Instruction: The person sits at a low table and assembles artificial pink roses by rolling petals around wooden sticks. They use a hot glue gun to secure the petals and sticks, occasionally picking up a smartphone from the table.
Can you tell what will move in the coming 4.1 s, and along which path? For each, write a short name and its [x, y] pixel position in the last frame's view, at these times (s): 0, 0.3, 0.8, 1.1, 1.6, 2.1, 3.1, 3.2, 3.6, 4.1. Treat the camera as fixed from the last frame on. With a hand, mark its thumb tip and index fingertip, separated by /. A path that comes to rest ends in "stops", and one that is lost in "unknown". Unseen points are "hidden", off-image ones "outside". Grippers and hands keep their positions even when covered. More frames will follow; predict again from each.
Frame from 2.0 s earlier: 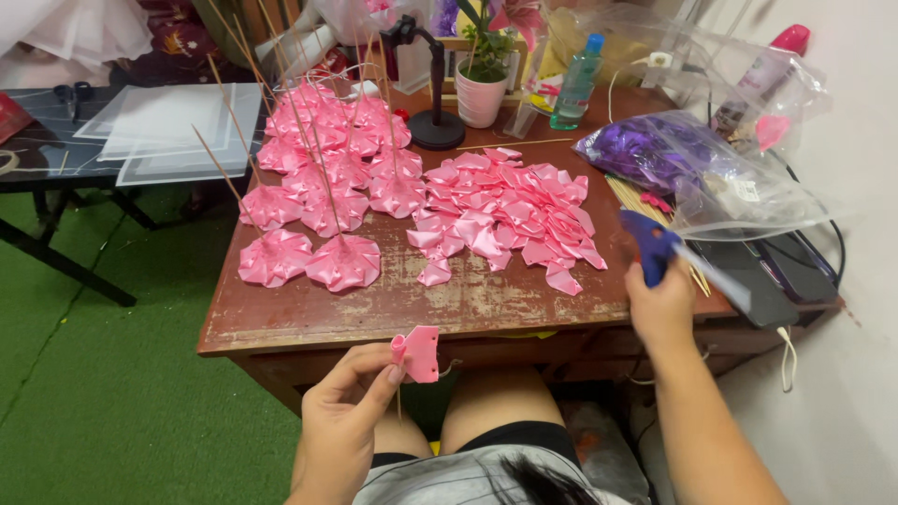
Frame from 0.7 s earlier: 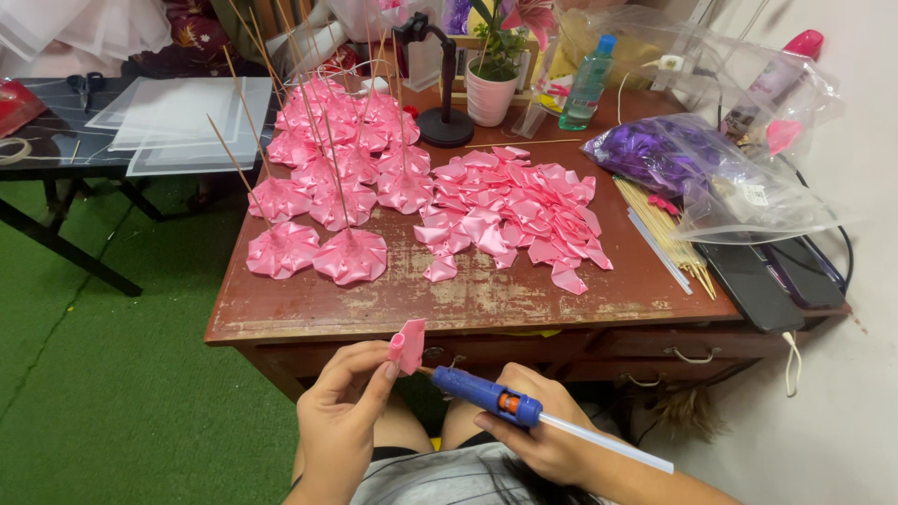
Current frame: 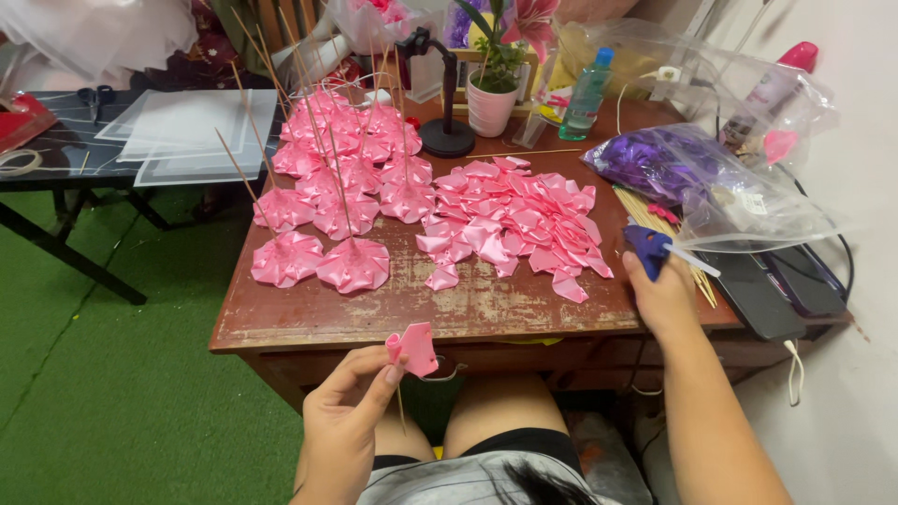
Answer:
pink rosebud on a wooden stick: [394, 344] [426, 351] [438, 352] [437, 364] [435, 363] [445, 356] [439, 386] [440, 386] [432, 363] [449, 329]
pink satin petal: [418, 349] [449, 346] [420, 342] [434, 367] [431, 365] [439, 350] [463, 380] [465, 381] [460, 356] [472, 330]
left hand: [396, 371]/[405, 359] [427, 370]/[433, 365] [411, 368]/[408, 348] [423, 379]/[427, 345] [415, 382]/[422, 346] [425, 372]/[430, 350] [455, 393]/[464, 372] [457, 393]/[465, 372] [445, 366]/[460, 360] [449, 361]/[462, 340]
right hand: [631, 256]/[650, 251] [537, 356]/[539, 337] [488, 382]/[462, 364] [504, 368]/[469, 355] [505, 365]/[467, 357] [505, 369]/[478, 352] [495, 392]/[487, 386] [494, 395]/[486, 388] [479, 396]/[473, 381] [479, 394]/[476, 375]

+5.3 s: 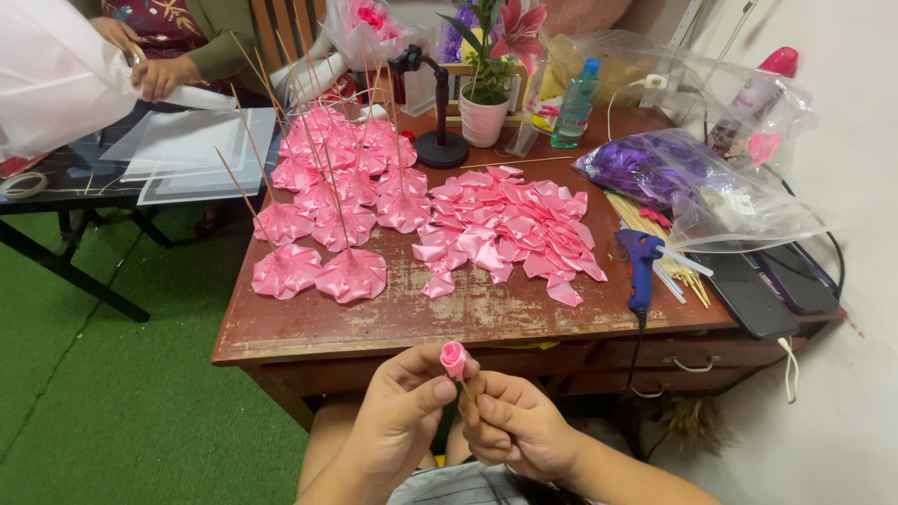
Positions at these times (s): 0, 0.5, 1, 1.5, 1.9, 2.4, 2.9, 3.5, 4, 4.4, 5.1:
blue hot glue gun: [640, 260] [640, 260] [640, 260] [640, 260] [640, 260] [640, 260] [640, 260] [640, 260] [641, 255] [614, 306] [505, 345]
pink rosebud on a wooden stick: [452, 355] [439, 351] [436, 350] [385, 325] [400, 333] [377, 329] [373, 328] [400, 338] [390, 338] [398, 351] [418, 357]
pink satin petal: [487, 255] [487, 255] [487, 255] [487, 255] [487, 255] [487, 255] [476, 241] [430, 350] [415, 353] [413, 350] [439, 363]
left hand: [451, 388]/[458, 362] [444, 368]/[451, 357] [440, 370]/[443, 350] [391, 344]/[386, 331] [412, 356]/[415, 341] [398, 356]/[404, 343] [393, 355]/[399, 340] [416, 363]/[422, 352] [404, 363]/[410, 351] [410, 373]/[418, 360] [429, 381]/[441, 371]
right hand: [481, 403]/[473, 418] [473, 400]/[465, 413] [470, 398]/[460, 405] [459, 404]/[437, 405] [463, 411]/[446, 418] [460, 354]/[449, 344] [490, 250]/[497, 251] [527, 321]/[537, 305] [623, 268]/[641, 268] [576, 310]/[586, 303] [470, 374]/[483, 362]

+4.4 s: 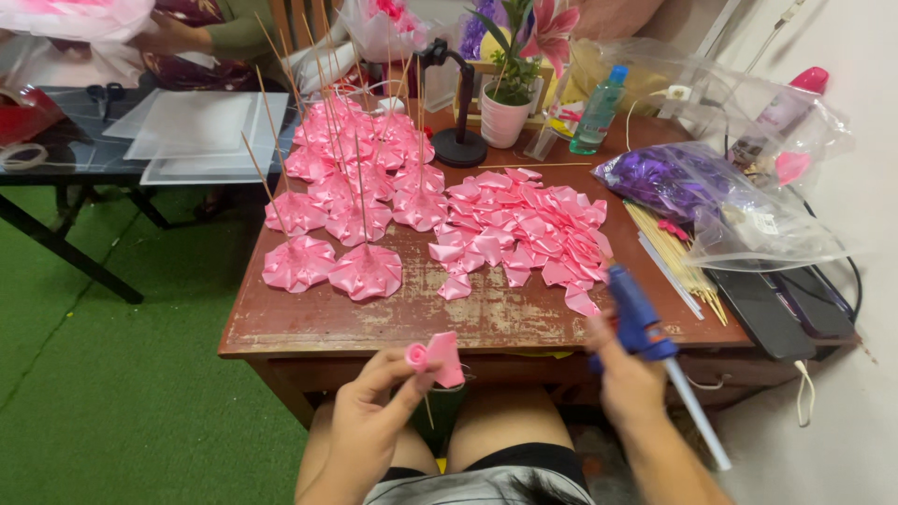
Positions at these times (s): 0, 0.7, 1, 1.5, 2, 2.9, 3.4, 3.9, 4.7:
blue hot glue gun: [636, 320] [530, 356] [543, 363] [544, 373] [539, 381] [530, 394] [531, 390] [526, 391] [527, 396]
pink rosebud on a wooden stick: [417, 355] [435, 362] [400, 346] [366, 337] [360, 334] stops
pink satin petal: [445, 359] [467, 373] [440, 355] [417, 343] [409, 340] [401, 347] [398, 343] stops
left hand: [429, 379]/[437, 365] [446, 388]/[459, 377] [417, 371]/[426, 358] [386, 361]/[396, 347] [381, 359]/[388, 347] [378, 361]/[385, 350] stops
right hand: [594, 321]/[604, 314] [487, 381]/[500, 370] [510, 380]/[514, 367] [519, 388]/[520, 380] [513, 398]/[517, 388] [505, 406]/[518, 409] [507, 405]/[524, 407] [511, 406]/[515, 403] [505, 411]/[519, 413]

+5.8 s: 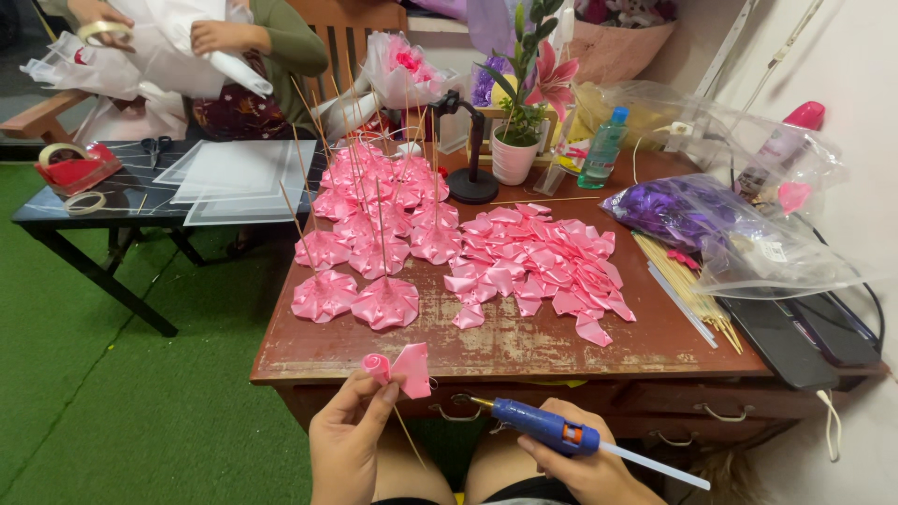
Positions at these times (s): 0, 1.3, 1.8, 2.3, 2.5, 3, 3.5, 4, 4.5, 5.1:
blue hot glue gun: [544, 426] [529, 404] [530, 400] [528, 426] [525, 431] [597, 356] [658, 298] [659, 308] stops
pink rosebud on a wooden stick: [376, 366] [422, 378] [420, 379] [414, 376] [414, 376] [393, 371] [383, 363] [372, 362] [368, 363] [411, 380]
pink satin petal: [411, 370] [451, 384] [449, 383] [444, 384] [444, 381] [427, 377] [421, 369] [410, 361] [412, 355] [456, 366]
left hand: [394, 390]/[397, 380] [432, 404]/[441, 395] [431, 404]/[440, 394] [425, 400]/[434, 392] [426, 399]/[436, 389] [409, 398]/[413, 392] [399, 391]/[411, 375] [389, 388]/[399, 368] [389, 386]/[396, 362] [430, 402]/[446, 382]
right hand: [520, 439]/[536, 445] [506, 419]/[518, 414] [505, 415]/[524, 415] [505, 443]/[524, 440] [498, 446]/[520, 442] [572, 369]/[594, 379] [642, 304]/[650, 308] [655, 339]/[693, 320] [582, 379]/[590, 369] [478, 445]/[463, 424]

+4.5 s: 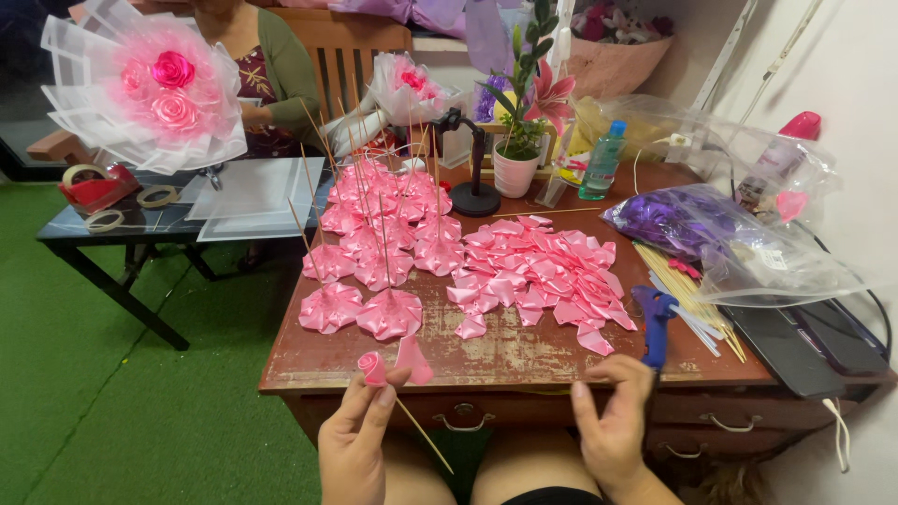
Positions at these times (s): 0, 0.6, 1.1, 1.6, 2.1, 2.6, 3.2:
pink rosebud on a wooden stick: [370, 368] [412, 384] [440, 363] [469, 346] [459, 366] [457, 363] [450, 368]
pink satin petal: [413, 359] [456, 370] [438, 352] [453, 362] [457, 375] [457, 371] [444, 372]
left hand: [390, 389]/[398, 366] [430, 405]/[445, 386] [426, 395]/[430, 372] [439, 381]/[441, 339] [445, 387]/[453, 348] [434, 385]/[447, 347] [455, 386]/[455, 368]
right hand: [579, 383]/[587, 373] [477, 448]/[463, 428] [510, 408]/[499, 402] [533, 360]/[510, 347] [528, 368]/[504, 360] [533, 368]/[506, 359] [527, 399]/[502, 379]

